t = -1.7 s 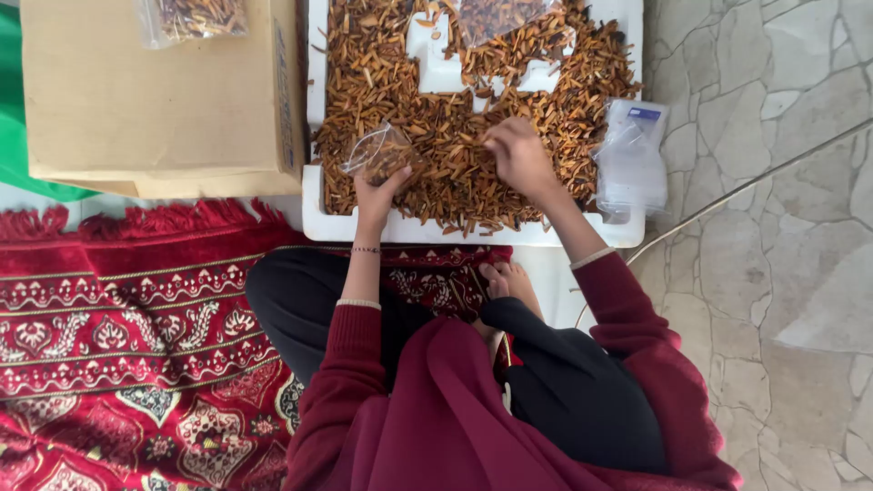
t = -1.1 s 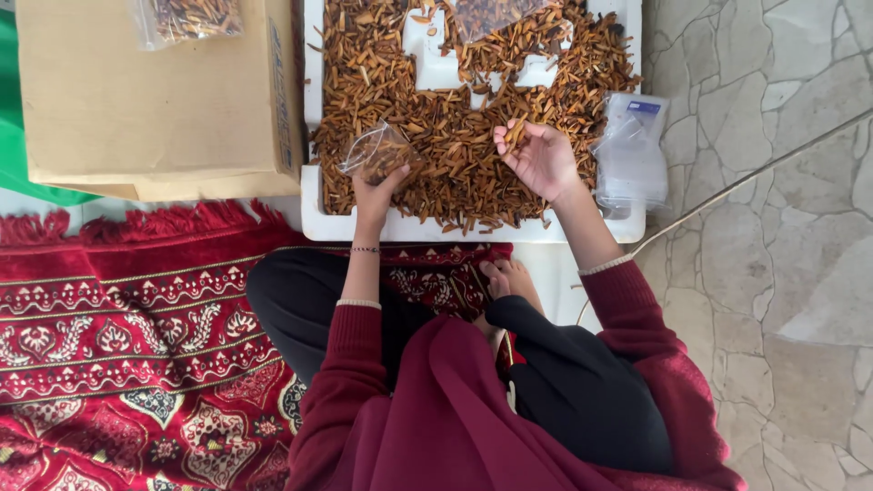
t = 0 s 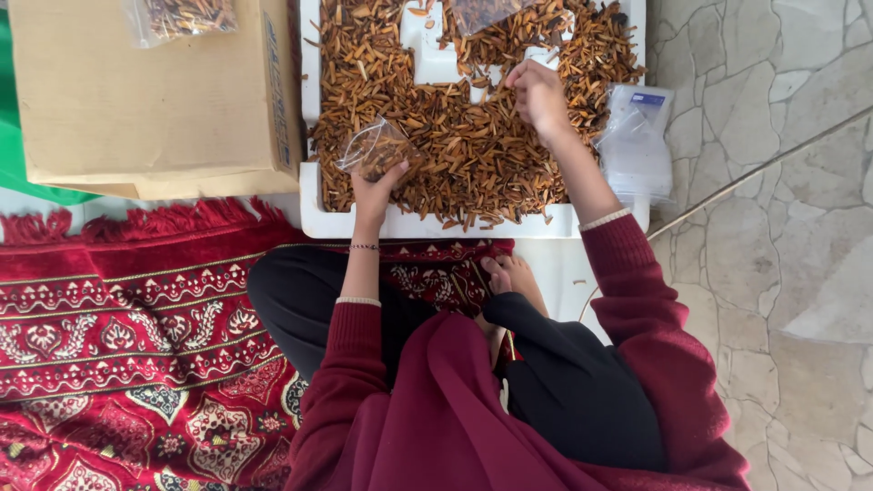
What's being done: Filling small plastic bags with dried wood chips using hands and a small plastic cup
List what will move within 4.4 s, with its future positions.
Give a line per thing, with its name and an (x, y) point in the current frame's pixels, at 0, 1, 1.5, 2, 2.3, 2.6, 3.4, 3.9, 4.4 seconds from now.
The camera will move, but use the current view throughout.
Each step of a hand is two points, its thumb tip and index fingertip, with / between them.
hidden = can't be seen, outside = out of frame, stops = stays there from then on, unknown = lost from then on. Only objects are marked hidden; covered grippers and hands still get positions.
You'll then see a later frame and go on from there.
small clear zip bag of wood chips: (378, 150) (378, 148) (376, 150) (434, 132) (476, 141) (501, 159) (512, 158) (507, 157) (451, 125)
handful of dried wood chips: (507, 83) (531, 100) (544, 110) (535, 155) hidden hidden hidden hidden hidden
left hand: (405, 162)/(394, 148) (405, 161)/(391, 143) (413, 161)/(396, 145) (468, 160)/(449, 133) (495, 174)/(484, 149) (514, 187)/(506, 170) (534, 184)/(526, 163) (527, 183)/(524, 166) (483, 146)/(465, 128)
right hand: (522, 82)/(508, 83) (520, 96)/(512, 108) (545, 104)/(542, 114) (536, 138)/(535, 153) (541, 108)/(535, 119) (518, 146)/(545, 160) (512, 140)/(504, 130) (516, 147)/(498, 134) (545, 115)/(541, 101)

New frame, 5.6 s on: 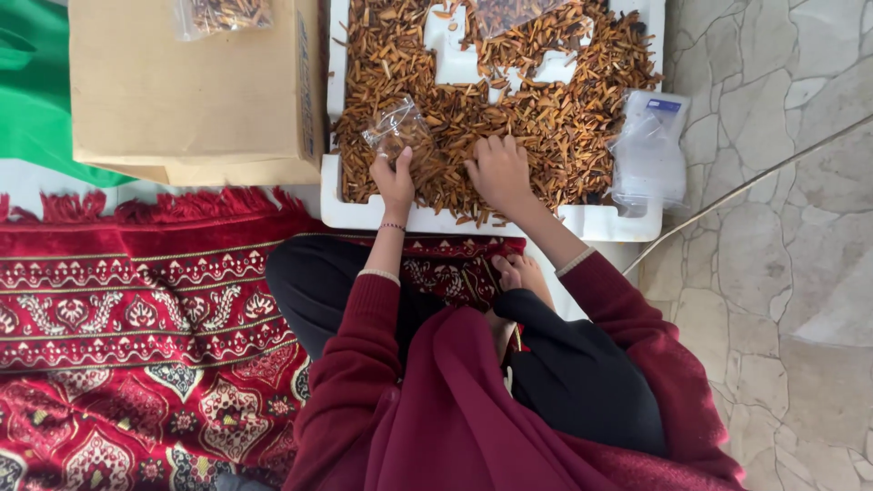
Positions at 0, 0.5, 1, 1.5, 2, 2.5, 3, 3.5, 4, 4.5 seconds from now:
small clear zip bag of wood chips: (402, 136) (402, 135) (401, 144) (388, 140) (447, 171) (452, 176) (440, 161) (318, 119) (316, 98) (332, 112)
handful of dried wood chips: hidden (537, 145) hidden hidden hidden hidden (448, 70) hidden hidden hidden
left hand: (405, 152)/(396, 146) (409, 151)/(395, 137) (411, 159)/(400, 145) (390, 149)/(385, 140) (450, 184)/(439, 167) (455, 183)/(439, 174) (442, 176)/(432, 169) (334, 128)/(329, 134) (332, 110)/(322, 112) (349, 124)/(341, 123)
right hand: (467, 162)/(480, 158) (541, 135)/(536, 140) (509, 121)/(519, 127) (452, 63)/(444, 65) (423, 88)/(421, 85) (409, 105)/(409, 103) (450, 64)/(455, 78) (416, 88)/(432, 108) (410, 151)/(415, 143) (462, 83)/(463, 101)

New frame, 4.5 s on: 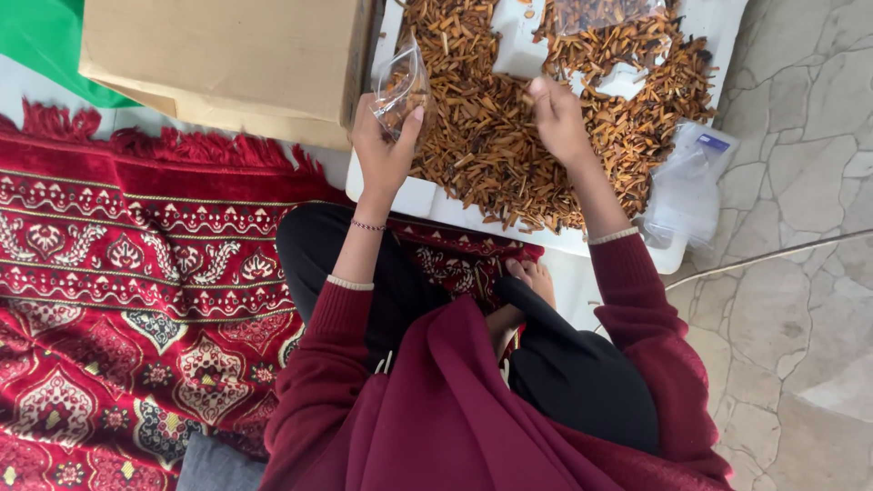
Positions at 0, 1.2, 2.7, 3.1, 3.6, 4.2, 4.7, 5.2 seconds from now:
small clear zip bag of wood chips: (401, 91) (415, 99) (453, 151) (461, 153) (474, 154) (471, 154) (475, 150) (480, 154)
handful of dried wood chips: hidden hidden (555, 160) (613, 172) hidden hidden hidden hidden
left hand: (417, 109)/(406, 105) (429, 119)/(418, 110) (464, 167)/(450, 159) (473, 169)/(458, 161) (481, 170)/(470, 163) (478, 171)/(464, 162) (484, 172)/(469, 159) (490, 173)/(475, 163)
right hand: (535, 84)/(527, 102) (505, 117)/(505, 125) (559, 146)/(553, 147) (623, 149)/(614, 165) (608, 162)/(595, 168) (595, 188)/(604, 182) (615, 200)/(615, 184) (601, 198)/(608, 198)

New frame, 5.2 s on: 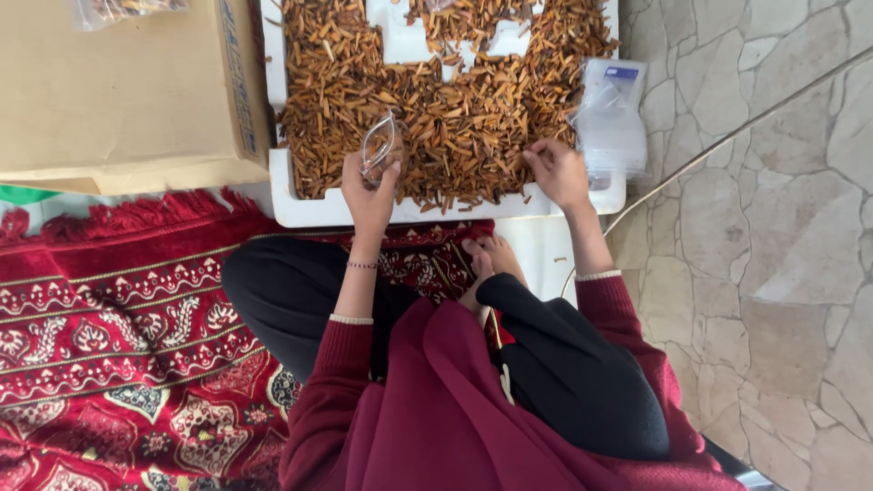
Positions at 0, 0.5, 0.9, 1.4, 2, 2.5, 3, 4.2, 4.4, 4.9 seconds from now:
small clear zip bag of wood chips: (381, 147) (381, 144) (373, 141) (374, 146) (374, 153) (370, 155) (368, 152) (462, 171) (472, 164) (486, 164)
left hand: (396, 163)/(380, 157) (396, 160)/(383, 156) (387, 156)/(373, 150) (390, 159)/(375, 153) (388, 167)/(373, 161) (383, 166)/(371, 160) (384, 166)/(371, 160) (457, 183)/(455, 174) (490, 182)/(486, 163) (508, 176)/(501, 160)
right hand: (523, 157)/(529, 154) (541, 136)/(532, 143) (494, 125)/(500, 134) (463, 165)/(467, 157) (502, 126)/(501, 146) (479, 120)/(468, 126) (441, 138)/(446, 130) (467, 150)/(468, 149) (478, 158)/(475, 152) (497, 158)/(488, 134)

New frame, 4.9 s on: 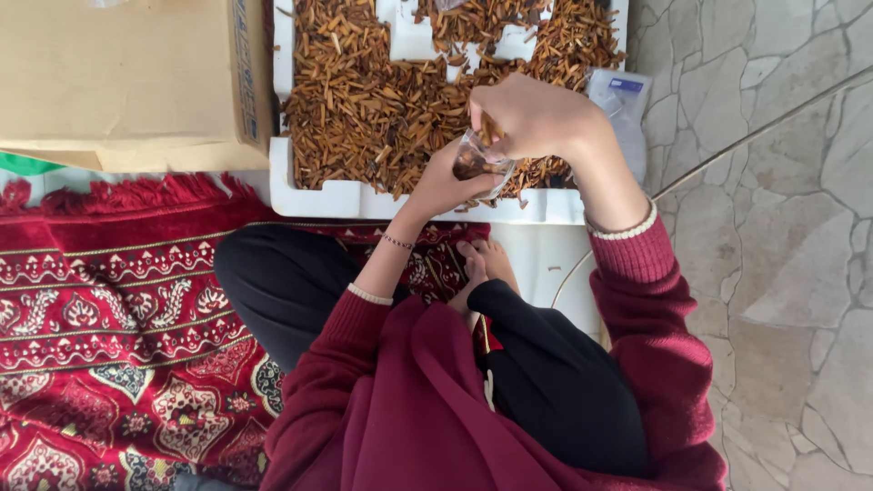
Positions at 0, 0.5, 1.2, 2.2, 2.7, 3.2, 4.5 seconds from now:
small clear zip bag of wood chips: (480, 164) (479, 166) (472, 168) (469, 165) (462, 161) (454, 167) (460, 201)
left hand: (500, 177)/(495, 161) (500, 179)/(490, 167) (491, 182)/(487, 161) (486, 197)/(486, 157) (478, 167)/(474, 149) (471, 166)/(466, 145) (439, 172)/(443, 175)
right hand: (491, 159)/(483, 134) (479, 152)/(464, 152) (481, 159)/(465, 163) (500, 163)/(494, 156) (493, 136)/(500, 109) (482, 142)/(486, 147) (494, 193)/(498, 189)

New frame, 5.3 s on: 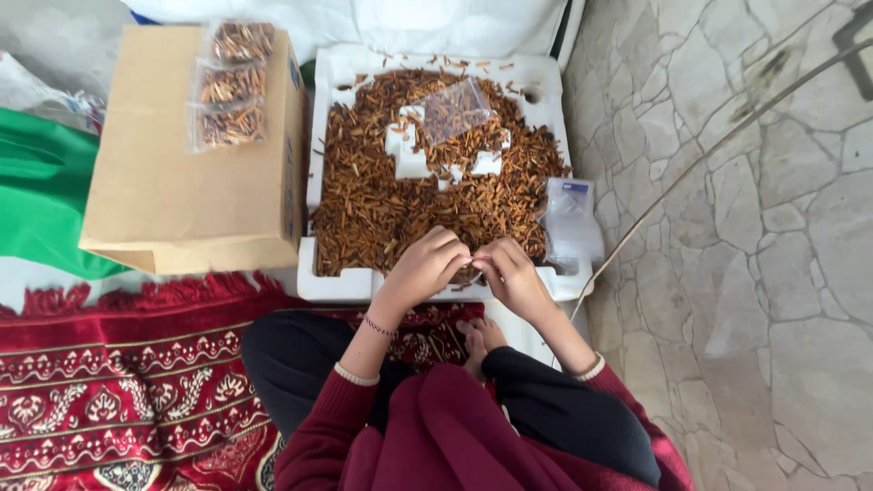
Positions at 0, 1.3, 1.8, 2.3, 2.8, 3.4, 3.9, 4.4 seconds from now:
small clear zip bag of wood chips: (465, 271) (468, 282) (472, 278) (471, 277) (473, 274) (473, 288) (481, 289) (482, 294)
left hand: (469, 258)/(462, 262) (465, 271)/(460, 273) (472, 270)/(469, 272) (455, 278)/(447, 272) (460, 274)/(451, 275) (466, 284)/(463, 280) (479, 282)/(473, 284) (479, 289)/(472, 290)
right hand: (474, 260)/(477, 258) (478, 271)/(478, 271) (480, 269)/(481, 271) (495, 268)/(493, 269) (500, 259)/(499, 262) (478, 275)/(482, 279) (489, 277)/(490, 281) (498, 287)/(498, 288)

